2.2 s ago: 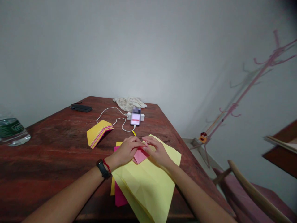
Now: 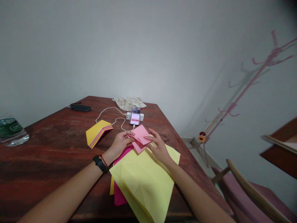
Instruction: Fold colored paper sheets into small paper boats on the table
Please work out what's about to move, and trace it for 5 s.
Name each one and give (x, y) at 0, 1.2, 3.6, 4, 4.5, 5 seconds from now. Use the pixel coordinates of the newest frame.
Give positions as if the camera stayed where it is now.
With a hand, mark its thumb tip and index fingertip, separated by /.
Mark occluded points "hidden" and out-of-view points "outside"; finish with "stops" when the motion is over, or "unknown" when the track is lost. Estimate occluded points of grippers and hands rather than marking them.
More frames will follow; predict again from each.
light pink folded paper boat: (141, 138) (143, 142) (140, 148) (146, 142) (146, 138) (149, 144)
right hand: (146, 143)/(144, 139) (150, 137)/(149, 137) (148, 140)/(148, 141) (152, 136)/(152, 136) (153, 137)/(150, 138) (153, 138)/(153, 137)

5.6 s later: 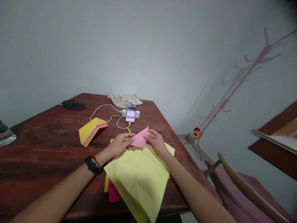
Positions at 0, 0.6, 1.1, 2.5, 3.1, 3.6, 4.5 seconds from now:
light pink folded paper boat: (140, 139) (142, 148) (138, 145) (138, 142) (143, 158) (138, 145) (133, 133)
left hand: (137, 140)/(138, 138) (141, 149)/(141, 143) (140, 144)/(137, 139) (132, 145)/(134, 140) (136, 153)/(133, 160) (137, 144)/(133, 141) (131, 134)/(130, 130)
right hand: (144, 137)/(145, 132) (142, 140)/(144, 139) (141, 142)/(138, 141) (142, 144)/(137, 137) (142, 149)/(138, 149) (140, 140)/(139, 139) (144, 137)/(146, 136)

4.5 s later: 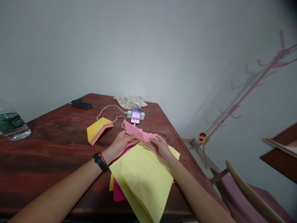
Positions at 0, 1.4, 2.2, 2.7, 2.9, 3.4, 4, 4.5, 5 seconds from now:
light pink folded paper boat: (139, 134) (145, 141) (147, 138) (142, 141) stops
stack of yellow and magenta paper boats: (99, 130) (96, 131) (130, 131) (132, 137) stops
left hand: (137, 135)/(136, 131) (118, 123)/(117, 117) (129, 124)/(125, 122) (133, 127)/(131, 127) stops
right hand: (149, 139)/(151, 138) (145, 141)/(147, 140) (150, 136)/(148, 140) (147, 141)/(141, 144) (146, 142)/(141, 145) (143, 147)/(142, 146) stops

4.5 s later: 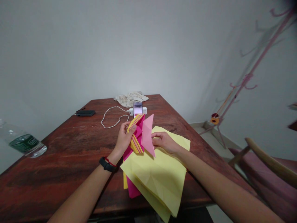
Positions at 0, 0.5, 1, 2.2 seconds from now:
light pink folded paper boat: (148, 136) (148, 136) (148, 136) (148, 144)
left hand: (135, 126)/(132, 124) (134, 125)/(132, 125) (134, 125)/(133, 126) (141, 133)/(135, 126)

